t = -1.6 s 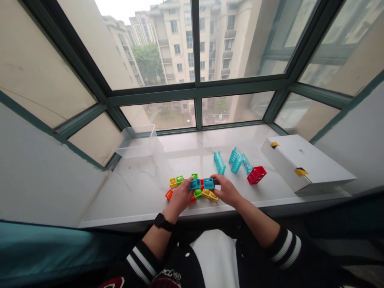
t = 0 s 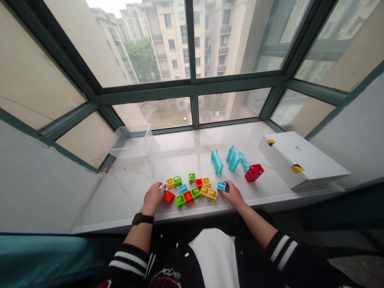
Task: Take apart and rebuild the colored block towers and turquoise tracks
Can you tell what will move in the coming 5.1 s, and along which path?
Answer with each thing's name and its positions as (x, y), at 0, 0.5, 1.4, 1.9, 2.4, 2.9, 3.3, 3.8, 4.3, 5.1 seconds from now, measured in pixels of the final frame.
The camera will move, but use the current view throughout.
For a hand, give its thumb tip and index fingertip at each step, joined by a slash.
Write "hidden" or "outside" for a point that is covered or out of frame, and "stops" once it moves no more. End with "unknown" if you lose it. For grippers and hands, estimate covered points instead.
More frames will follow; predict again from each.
yellow block: (212, 194) (215, 194) (168, 184) (176, 190) (176, 192) (175, 190) (181, 187) (184, 188) stops
blue block: (222, 186) (224, 186) (222, 185) (190, 183) (188, 185) (187, 185) (189, 186) (190, 186) (191, 187) (187, 184)
red block: (250, 176) (250, 176) (250, 176) hidden hidden hidden hidden hidden hidden (237, 183)
red block: (254, 173) (254, 173) (254, 173) hidden hidden hidden hidden hidden hidden (243, 179)
red block: (258, 170) (258, 170) (258, 170) hidden hidden hidden hidden hidden hidden (249, 174)
left hand: (164, 185)/(162, 185) (215, 199)/(219, 189) (173, 184)/(169, 178) (175, 195)/(177, 185) (174, 196)/(176, 187) (175, 194)/(172, 185) (184, 191)/(182, 183) (179, 190)/(183, 183) (184, 195)/(183, 187) (182, 190)/(182, 184)
right hand: (222, 191)/(223, 184) (223, 189)/(226, 184) (221, 188)/(223, 182) (193, 187)/(190, 177) (192, 190)/(189, 184) (190, 188)/(188, 184) (190, 190)/(189, 186) (192, 187)/(190, 186) (192, 187)/(190, 186) (245, 177)/(243, 170)

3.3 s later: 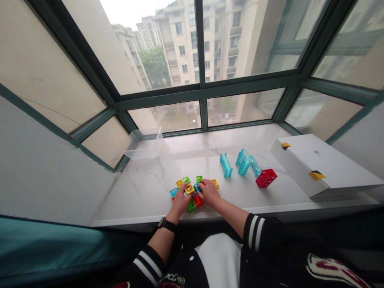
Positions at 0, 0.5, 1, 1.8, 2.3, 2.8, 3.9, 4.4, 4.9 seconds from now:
green block: (186, 180) (186, 180) (186, 180) (186, 180) (186, 180) (186, 180) (186, 180) (186, 180) (180, 175)
red block: hidden hidden hidden (247, 188) (184, 185) hidden (176, 198) (182, 206) (180, 206)
red block: hidden hidden hidden (254, 184) (188, 181) (189, 192) (186, 189) stops
red block: hidden hidden hidden (260, 179) (214, 183) (210, 185) (178, 172) stops
left hand: (193, 193)/(190, 185) (188, 192)/(191, 185) (192, 197)/(191, 189) (190, 192)/(190, 186) (189, 186)/(185, 177) (185, 185)/(183, 186) (179, 201)/(176, 191) (184, 208)/(184, 194) (187, 198)/(183, 187)
right hand: (198, 192)/(197, 188) (200, 189)/(198, 188) (200, 189)/(198, 188) (255, 182)/(254, 174) (213, 185)/(215, 179) (210, 192)/(210, 182) (207, 184)/(204, 179) (209, 195)/(208, 183) (202, 190)/(202, 179)

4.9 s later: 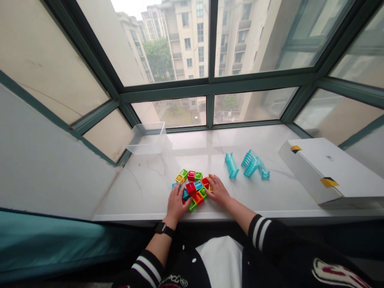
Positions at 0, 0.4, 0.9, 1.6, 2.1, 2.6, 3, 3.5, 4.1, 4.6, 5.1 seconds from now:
yellow block: hidden hidden hidden hidden hidden hidden (191, 181) (189, 182) (179, 184) stops
yellow block: hidden hidden hidden hidden hidden hidden (189, 191) (183, 192) (175, 193) stops
yellow block: (179, 178) (180, 179) (181, 178) (182, 181) (183, 181) (170, 184) (170, 184) (168, 184) (159, 184) stops
green block: (184, 174) (183, 173) (183, 173) (184, 174) (184, 174) (184, 174) (184, 174) (173, 176) (165, 178) stops
green block: (199, 176) (199, 176) (199, 176) (198, 169) (197, 169) (195, 171) (187, 174) (187, 174) (178, 177) stops
green block: (193, 205) (191, 205) (189, 204) (189, 204) (189, 204) (180, 204) (165, 205) (163, 204) (150, 204) stops
orange block: (198, 198) (196, 198) (195, 197) (195, 197) (195, 197) (187, 197) (180, 198) (170, 200) (159, 202) stops
green block: (203, 193) (202, 192) (200, 192) (199, 189) (193, 191) (186, 192) (180, 194) (174, 195) (167, 197) stops
orange block: hidden hidden hidden hidden hidden hidden (153, 191) (152, 189) (142, 188) stops
orange block: (205, 182) (203, 182) (202, 182) hidden hidden hidden (183, 184) (178, 186) (172, 187) stops
blue block: (198, 186) (198, 186) (198, 186) (193, 182) (193, 183) (188, 185) (176, 187) (174, 188) (165, 189) stops
blue block: hidden hidden hidden hidden hidden (163, 197) (163, 197) (160, 195) (149, 195) stops
blue block: (175, 186) (176, 185) hidden hidden hidden (163, 188) (163, 188) (161, 186) (151, 186) stops
red block: (182, 205) (180, 205) (178, 204) (178, 205) (176, 206) (168, 203) (168, 203) (151, 198) (140, 197) stops
red block: (191, 189) (191, 189) (191, 189) (188, 188) (188, 190) (181, 190) (168, 192) (166, 191) (155, 192) stops
red block: (191, 175) (191, 175) (191, 175) (191, 175) (191, 175) (191, 175) (191, 175) (181, 175) (172, 177) stops
left hand: (190, 197)/(186, 186) (187, 199)/(185, 188) (182, 181)/(185, 181) (180, 183)/(183, 178) (181, 185)/(183, 185) (167, 181)/(170, 178) (188, 206)/(191, 197) (192, 192)/(195, 188) (189, 199)/(194, 194) (205, 200)/(207, 193) unknown
right hand: (205, 190)/(206, 178) (203, 190)/(202, 177) (203, 189)/(202, 178) (201, 186)/(200, 175) (200, 188)/(197, 176) (193, 190)/(193, 177) (195, 188)/(193, 177) (240, 204)/(235, 196) (239, 203)/(234, 197) (238, 185)/(235, 178) (228, 167)/(238, 154)

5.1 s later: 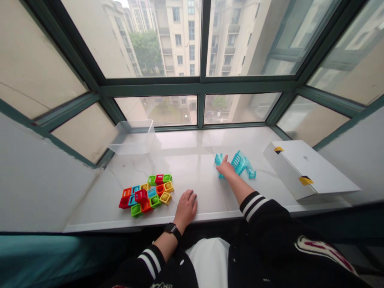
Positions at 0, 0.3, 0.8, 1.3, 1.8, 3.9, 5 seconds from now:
straight turquoise track: (219, 164) (215, 170) (196, 191) (198, 192) (194, 192) (198, 215) (198, 215)
straight turquoise track: hidden (217, 170) (205, 181) (206, 191) (205, 191) hidden hidden
bunch of curved turquoise tracks: (239, 162) (239, 162) (239, 162) (239, 162) (239, 162) (233, 165) (197, 188)
right hand: (218, 167)/(227, 155) (216, 175)/(222, 162) (203, 191)/(209, 176) (207, 189)/(211, 180) (207, 193)/(209, 186) unknown

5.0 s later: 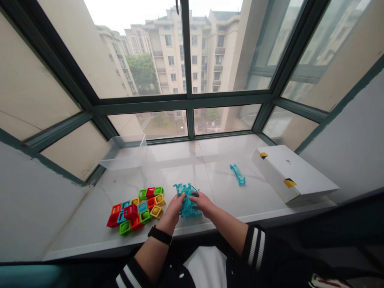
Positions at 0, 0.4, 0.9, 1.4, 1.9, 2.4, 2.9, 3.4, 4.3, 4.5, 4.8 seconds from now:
left hand: (186, 191)/(186, 192) (190, 197)/(189, 196) (189, 197)/(187, 194) (185, 198)/(184, 198) (188, 201)/(187, 201) (191, 200)/(190, 201) (191, 202)/(190, 201) (179, 197)/(176, 201) (185, 198)/(178, 202) (184, 197)/(178, 202) (180, 198)/(175, 203)
right hand: (187, 197)/(189, 195) (191, 200)/(192, 195) (191, 196)/(196, 194) (192, 200)/(194, 193) (192, 201)/(193, 195) (192, 195)/(194, 193) (200, 195)/(201, 189) (204, 195)/(204, 192) (197, 194)/(197, 187) (190, 195)/(189, 185) (187, 196)/(187, 195)

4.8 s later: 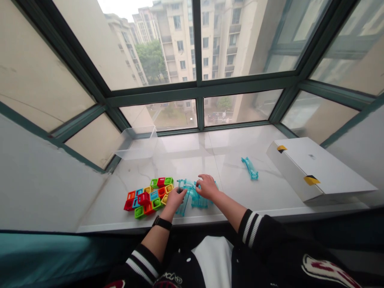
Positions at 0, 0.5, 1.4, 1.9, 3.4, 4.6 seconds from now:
bunch of curved turquoise tracks: (190, 190) (192, 191) (195, 192) (195, 193) (203, 191) (200, 187)
wavy turquoise track: (250, 168) (250, 168) (250, 168) (250, 168) (227, 185) (206, 196)
left hand: (189, 189)/(184, 193) (189, 189)/(185, 189) (187, 194)/(187, 190) (184, 185)/(184, 184) (201, 194)/(199, 180) (192, 185)/(193, 174)
right hand: (196, 188)/(196, 187) (198, 194)/(199, 193) (207, 185)/(208, 187) (204, 194)/(205, 191) (236, 197)/(236, 194) (217, 199)/(210, 197)

